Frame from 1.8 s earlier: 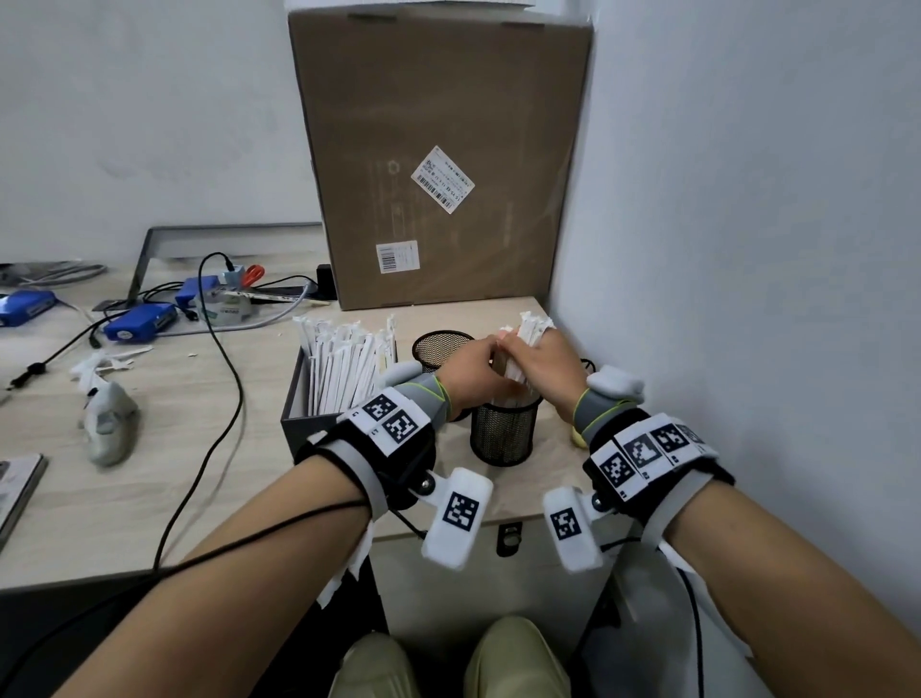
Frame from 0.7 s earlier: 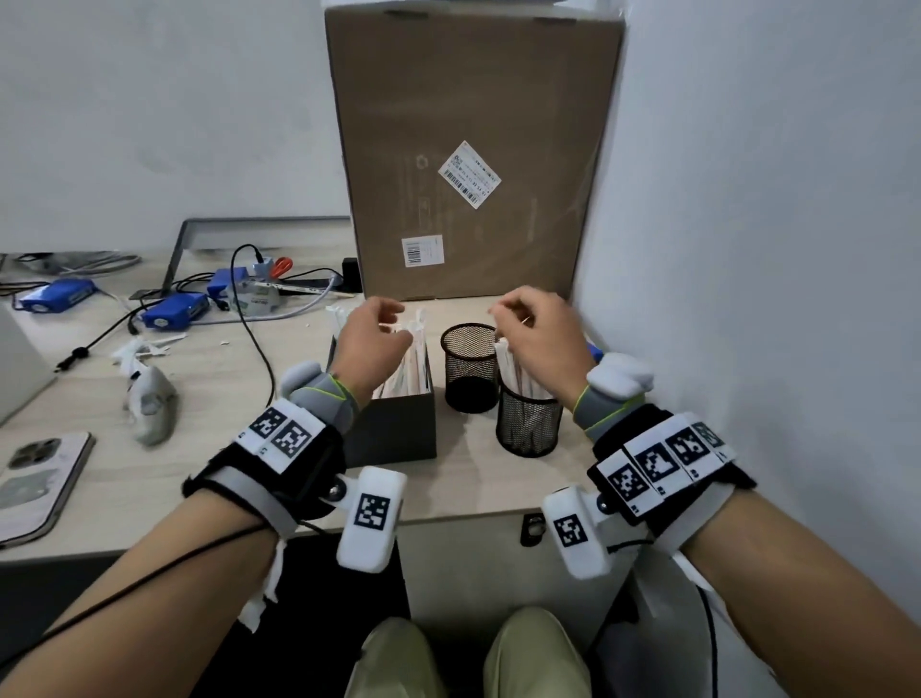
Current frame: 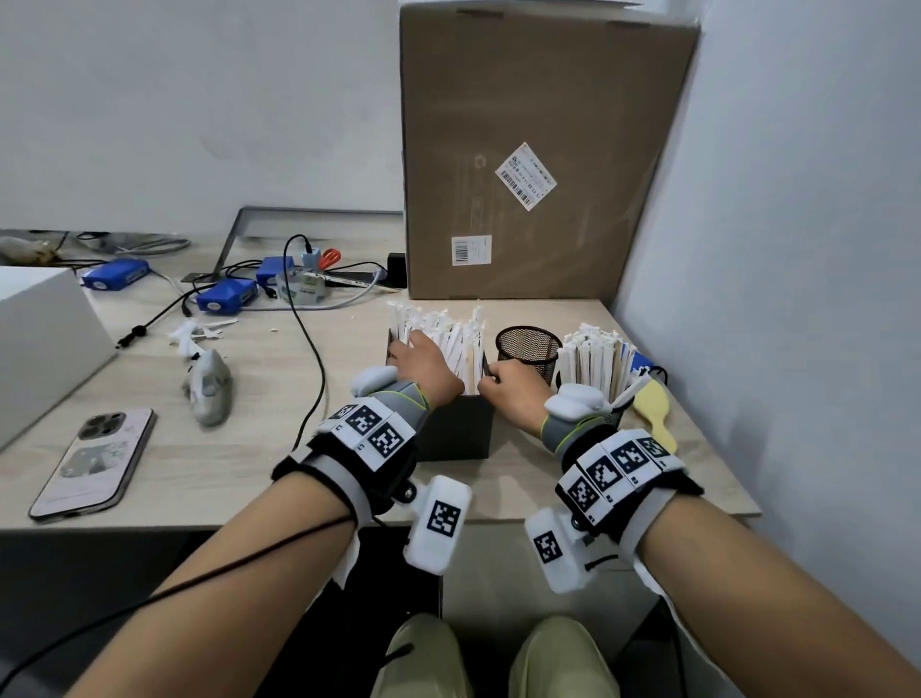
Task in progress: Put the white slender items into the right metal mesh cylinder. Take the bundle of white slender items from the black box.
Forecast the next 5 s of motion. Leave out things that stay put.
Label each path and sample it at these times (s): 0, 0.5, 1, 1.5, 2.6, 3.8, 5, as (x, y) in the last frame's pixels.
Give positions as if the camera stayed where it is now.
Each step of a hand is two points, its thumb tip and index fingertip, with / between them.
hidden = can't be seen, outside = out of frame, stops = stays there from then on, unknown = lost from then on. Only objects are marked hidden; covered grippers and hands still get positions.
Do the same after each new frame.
bundle of white paper-wrapped straws: hidden hidden (432, 334) (432, 325) (430, 334) (448, 285) (486, 345)
left hand: (451, 384)/(412, 342) (449, 380)/(418, 357) (441, 352)/(420, 348) (438, 341)/(423, 340) (437, 360)/(426, 358) (445, 248)/(445, 244) (531, 325)/(524, 338)
right hand: (487, 383)/(500, 394) (484, 383)/(500, 394) (484, 381)/(500, 395) (483, 382)/(498, 396) (486, 382)/(498, 397) (524, 306)/(483, 327) (436, 230)/(434, 269)

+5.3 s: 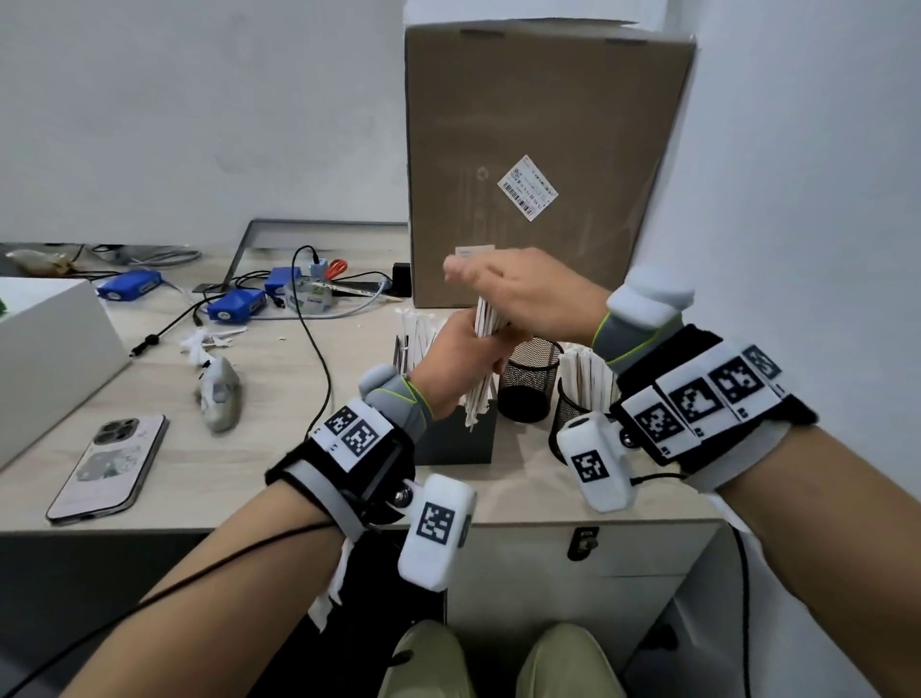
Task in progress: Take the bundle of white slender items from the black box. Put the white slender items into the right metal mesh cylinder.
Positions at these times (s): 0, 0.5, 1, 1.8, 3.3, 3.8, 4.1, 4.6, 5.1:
bundle of white paper-wrapped straws: (481, 354) (562, 330) (729, 312) (682, 335) (615, 370) (609, 365) hidden hidden hidden
left hand: (518, 329)/(515, 346) (583, 324)/(598, 290) (611, 359)/(576, 314) (607, 365)/(566, 333) (599, 399)/(592, 360) (607, 367)/(583, 330) (602, 379)/(593, 319) (498, 313)/(512, 290) (440, 382)/(433, 359)
right hand: (453, 257)/(453, 275) (533, 274)/(522, 290) (749, 254)/(738, 275) (694, 285)/(682, 309) (593, 374)/(605, 344) (588, 345)/(602, 323) (602, 352)/(639, 294) (602, 304)/(596, 304) (492, 381)/(505, 392)

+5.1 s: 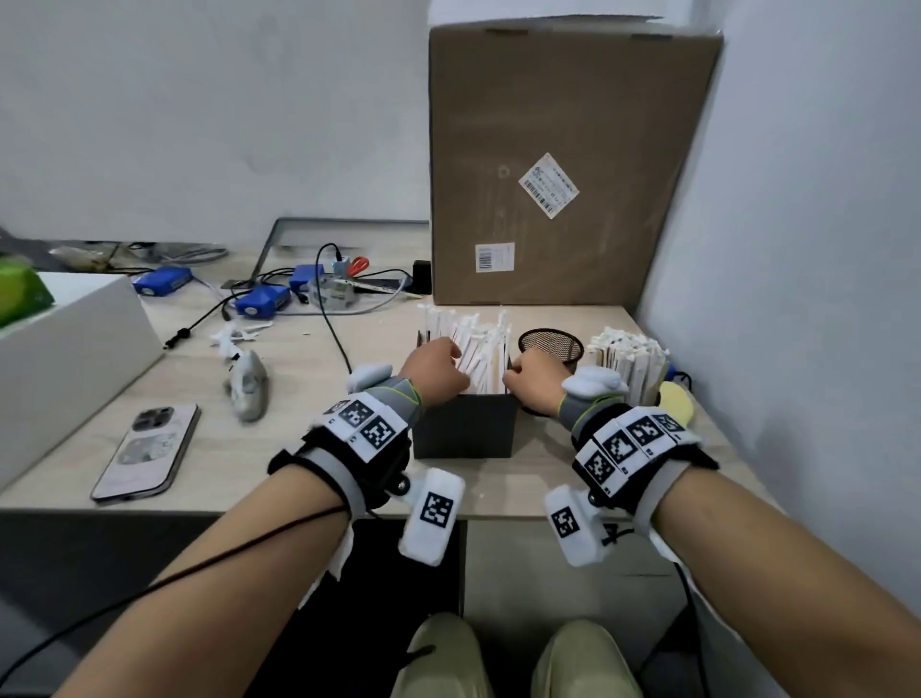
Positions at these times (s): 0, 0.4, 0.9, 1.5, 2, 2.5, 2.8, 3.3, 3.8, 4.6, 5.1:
bundle of white paper-wrapped straws: hidden hidden hidden hidden (469, 359) (461, 344) (448, 338) (416, 290) (448, 290) (517, 316) (588, 336)
left hand: (461, 376)/(454, 354) (498, 390)/(462, 368) (492, 373)/(463, 367) (482, 380)/(471, 380) (481, 385)/(472, 381) (473, 356)/(464, 351) (457, 322)/(464, 339) (430, 257)/(430, 263) (448, 245)/(458, 253) (560, 309)/(556, 320) (633, 318)/(639, 325)
right hand: (513, 376)/(525, 387) (515, 382)/(525, 398) (514, 383)/(528, 400) (515, 383)/(529, 402) (515, 384)/(526, 401) (517, 384)/(524, 405) (514, 380)/(519, 400) (520, 343)/(536, 381) (531, 299)/(489, 316) (591, 198)/(553, 193) (605, 262)/(590, 252)

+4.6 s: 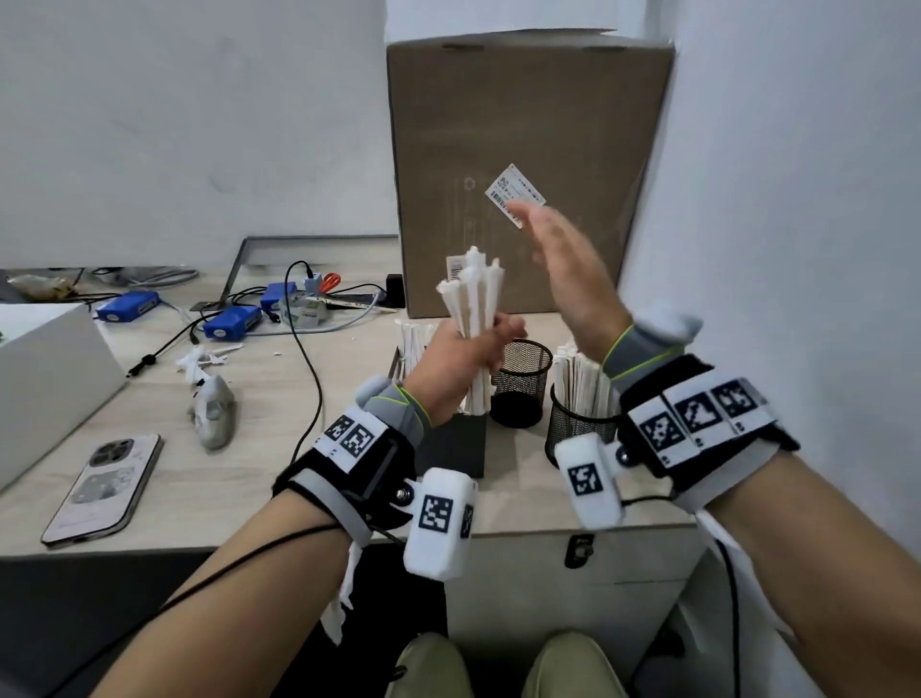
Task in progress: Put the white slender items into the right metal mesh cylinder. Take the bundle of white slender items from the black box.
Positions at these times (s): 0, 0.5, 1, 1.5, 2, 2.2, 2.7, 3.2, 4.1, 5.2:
black metal mesh cylinder: (576, 427) (576, 427) (576, 427) (576, 427) (576, 427) (576, 427) (576, 427) (576, 427) (594, 446) (604, 403)
bundle of white paper-wrapped straws: (475, 331) (545, 349) (643, 338) (699, 312) (641, 348) (634, 350) (607, 369) (607, 378) hidden hidden
left hand: (517, 322)/(513, 333) (588, 329)/(593, 336) (669, 361)/(675, 340) (598, 346)/(581, 308) (598, 376)/(572, 337) (599, 373)/(559, 339) (596, 395)/(579, 372) (587, 388)/(566, 339) (573, 413)/(574, 398) (543, 392)/(518, 388)
right hand: (537, 212)/(502, 207) (553, 276)/(542, 265) (637, 284)/(611, 314) (719, 254)/(708, 282) (652, 290)/(647, 316) (641, 299)/(633, 327) (584, 352)/(584, 348) (582, 376)/(597, 343) (603, 412)/(614, 376) (593, 391)/(633, 335)

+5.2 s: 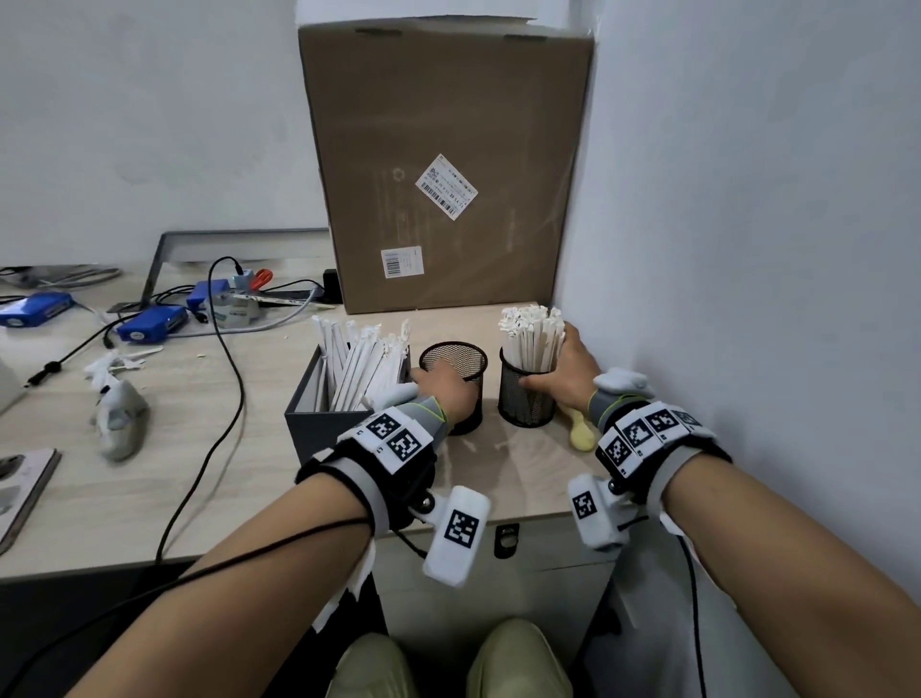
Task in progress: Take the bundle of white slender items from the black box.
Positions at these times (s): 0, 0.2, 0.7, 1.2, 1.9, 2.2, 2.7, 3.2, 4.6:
black metal mesh cylinder: (455, 384) (466, 401) (455, 415) stops
bundle of white paper-wrapped straws: hidden hidden hidden hidden hidden hidden hidden (374, 364) (320, 342)
left hand: (469, 385)/(445, 381) (475, 392)/(451, 390) (422, 366)/(427, 352) (369, 417)/(369, 393) (383, 402)/(361, 380) (387, 406)/(363, 398) (384, 400)/(368, 405) (380, 395)/(375, 397) (339, 336)/(342, 341)
right hand: (518, 382)/(557, 324) (515, 376)/(561, 322) (452, 341)/(463, 330) (397, 395)/(399, 399) (397, 398)/(394, 402) (399, 398)/(399, 409) (394, 387)/(399, 376) (394, 360)/(400, 363) (410, 363)/(401, 367)

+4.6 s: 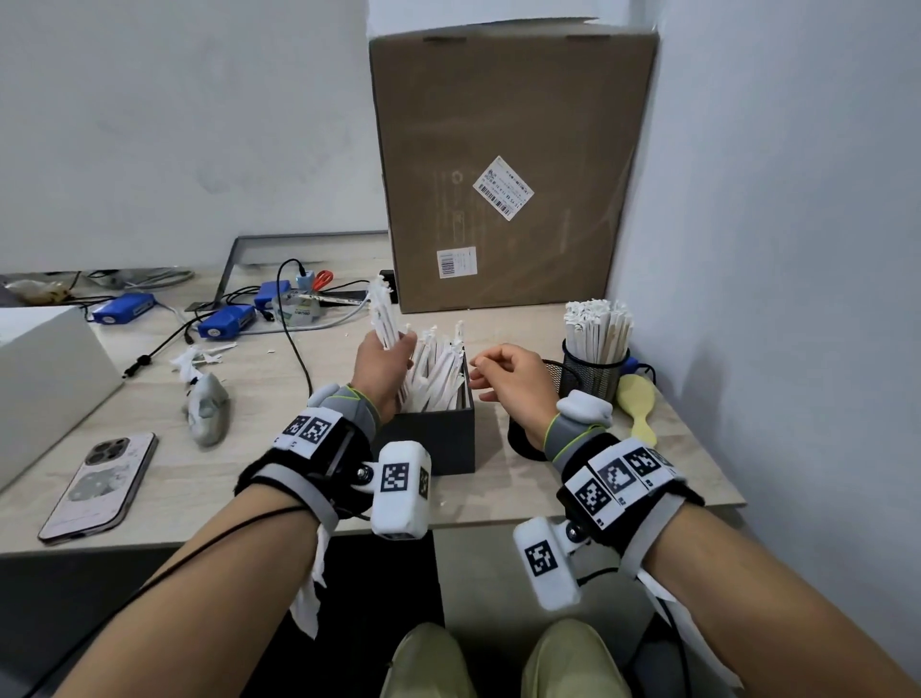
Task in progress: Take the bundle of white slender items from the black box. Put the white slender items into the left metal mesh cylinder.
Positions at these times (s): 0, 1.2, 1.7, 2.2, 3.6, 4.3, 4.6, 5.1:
bundle of white paper-wrapped straws: (393, 338) (425, 341) (388, 307) (407, 304) (396, 300) (500, 348) (494, 339) (511, 326)
left hand: (411, 332)/(413, 338) (453, 329)/(456, 316) (405, 271)/(405, 289) (408, 255)/(412, 276) (434, 281)/(425, 303) (544, 331)/(523, 343) (537, 314)/(522, 324) (544, 321)/(551, 284)
right hand: (480, 359)/(472, 363) (441, 303)/(442, 308) (484, 321)/(470, 334) (518, 320)/(484, 332) (479, 304)/(423, 332) (495, 202)/(469, 238) (512, 217)/(493, 220) (481, 287)/(470, 294)

